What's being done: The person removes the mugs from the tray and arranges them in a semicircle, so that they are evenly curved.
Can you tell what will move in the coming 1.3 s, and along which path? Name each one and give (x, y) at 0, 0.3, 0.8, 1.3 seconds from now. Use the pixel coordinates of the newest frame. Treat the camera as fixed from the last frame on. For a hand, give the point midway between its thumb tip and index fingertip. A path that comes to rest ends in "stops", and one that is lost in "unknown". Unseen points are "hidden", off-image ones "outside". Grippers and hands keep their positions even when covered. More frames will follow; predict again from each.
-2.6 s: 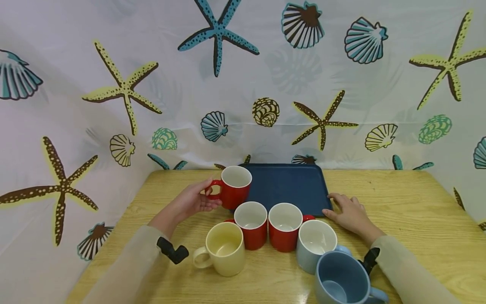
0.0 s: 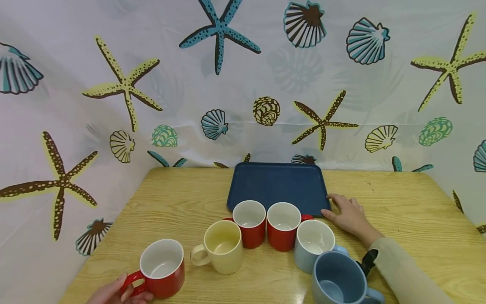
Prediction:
red mug with white interior: (163, 268) (173, 276) (193, 278) (193, 278)
left hand: (138, 264) (137, 276) (159, 273) (160, 270)

